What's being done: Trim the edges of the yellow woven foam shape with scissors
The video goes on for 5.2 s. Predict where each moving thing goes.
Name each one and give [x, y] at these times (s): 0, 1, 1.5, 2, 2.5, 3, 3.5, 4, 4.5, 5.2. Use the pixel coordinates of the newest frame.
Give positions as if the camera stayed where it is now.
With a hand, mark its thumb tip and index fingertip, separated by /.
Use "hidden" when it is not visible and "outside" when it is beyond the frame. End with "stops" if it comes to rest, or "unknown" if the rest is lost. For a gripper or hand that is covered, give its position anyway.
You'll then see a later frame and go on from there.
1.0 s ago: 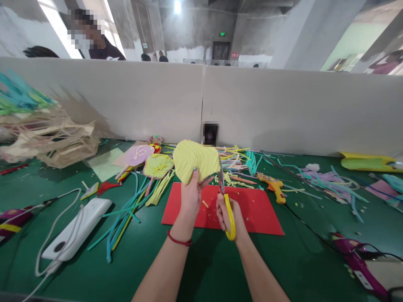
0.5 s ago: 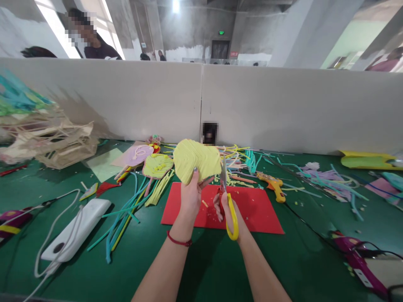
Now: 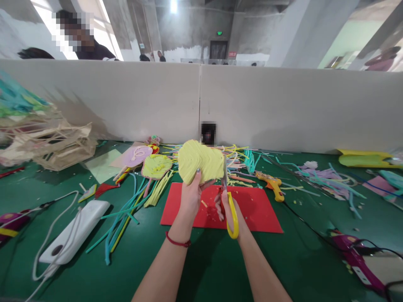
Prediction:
yellow woven foam shape: [200, 163] [203, 163] [204, 164] [198, 160] [208, 172] [219, 161] [217, 161] [218, 160] [211, 166] [212, 170]
scissors with yellow and red handles: [228, 195] [230, 194] [230, 193] [232, 190] [244, 199] stops
left hand: [202, 170]/[199, 162] [206, 171]/[203, 165] [208, 172]/[205, 166] [200, 168]/[197, 160] [203, 174]/[205, 166] [212, 172]/[213, 167] [217, 180]/[213, 173] [192, 160]/[213, 160] [190, 164]/[207, 159] [195, 163]/[205, 150]
right hand: [223, 190]/[215, 201] [226, 189]/[218, 202] [224, 188]/[220, 203] [225, 190]/[229, 197] [247, 177]/[246, 184] [228, 161]/[228, 157] [226, 162]/[226, 158] [229, 161]/[231, 158] [226, 161]/[221, 160] [261, 155]/[247, 155]

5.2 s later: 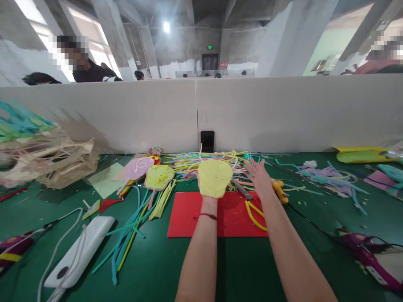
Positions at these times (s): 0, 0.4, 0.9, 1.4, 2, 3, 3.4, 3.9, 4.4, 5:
yellow woven foam shape: [215, 177] [213, 177] [215, 178] [222, 162] [218, 170] [214, 175] [204, 171] [201, 167] [208, 170] [209, 171]
scissors with yellow and red handles: [249, 201] [249, 201] [249, 201] [249, 201] [249, 201] [250, 197] [248, 188] [240, 201] [238, 202] [236, 203]
left hand: [198, 172]/[206, 158] [196, 172]/[203, 158] [198, 172]/[207, 158] [196, 165]/[213, 157] [218, 175]/[212, 166] [217, 178]/[216, 171] [207, 172]/[201, 166] [204, 169]/[198, 163] [211, 172]/[206, 168] [213, 173]/[207, 168]
right hand: [261, 159]/[248, 159] [279, 160]/[262, 160] [241, 164]/[237, 167] [238, 162]/[241, 162] [253, 175]/[246, 177] [255, 204]/[258, 203] [238, 191]/[242, 196] [227, 197]/[229, 206] unknown

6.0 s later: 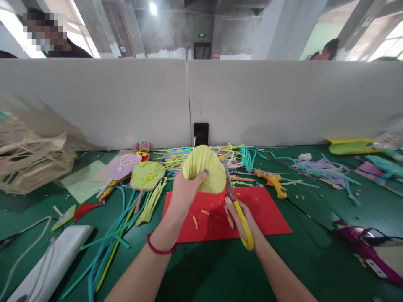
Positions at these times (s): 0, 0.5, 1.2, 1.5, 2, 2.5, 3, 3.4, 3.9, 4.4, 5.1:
yellow woven foam shape: [205, 169] [204, 169] [203, 166] [195, 167] [195, 171] [194, 175] [195, 175] [195, 175] [195, 175] [197, 174] [196, 169]
scissors with yellow and red handles: [235, 203] [235, 203] [242, 199] [244, 198] [230, 189] stops
left hand: [207, 172]/[202, 166] [207, 172]/[202, 166] [201, 167]/[198, 162] [188, 168]/[192, 163] [190, 176]/[190, 170] [189, 179]/[186, 171] [189, 179]/[187, 171] [189, 179]/[186, 172] [189, 179]/[187, 172] [185, 176]/[188, 169] [191, 175]/[191, 170]

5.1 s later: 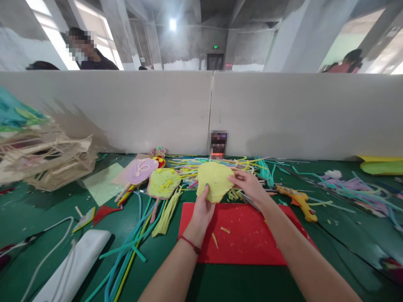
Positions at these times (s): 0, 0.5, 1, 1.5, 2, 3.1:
yellow woven foam shape: [215, 180] [221, 175] [234, 176] [228, 184] [227, 195] [228, 176]
left hand: [209, 185]/[209, 179] [215, 179]/[216, 177] [218, 176]/[218, 167] [215, 175]/[214, 175] [213, 176]/[215, 167] [249, 200]/[233, 171]
right hand: [229, 174]/[226, 175] [240, 165]/[238, 162] [244, 163]/[232, 162] [237, 172]/[226, 170] [234, 178]/[231, 178] [239, 174]/[230, 175]

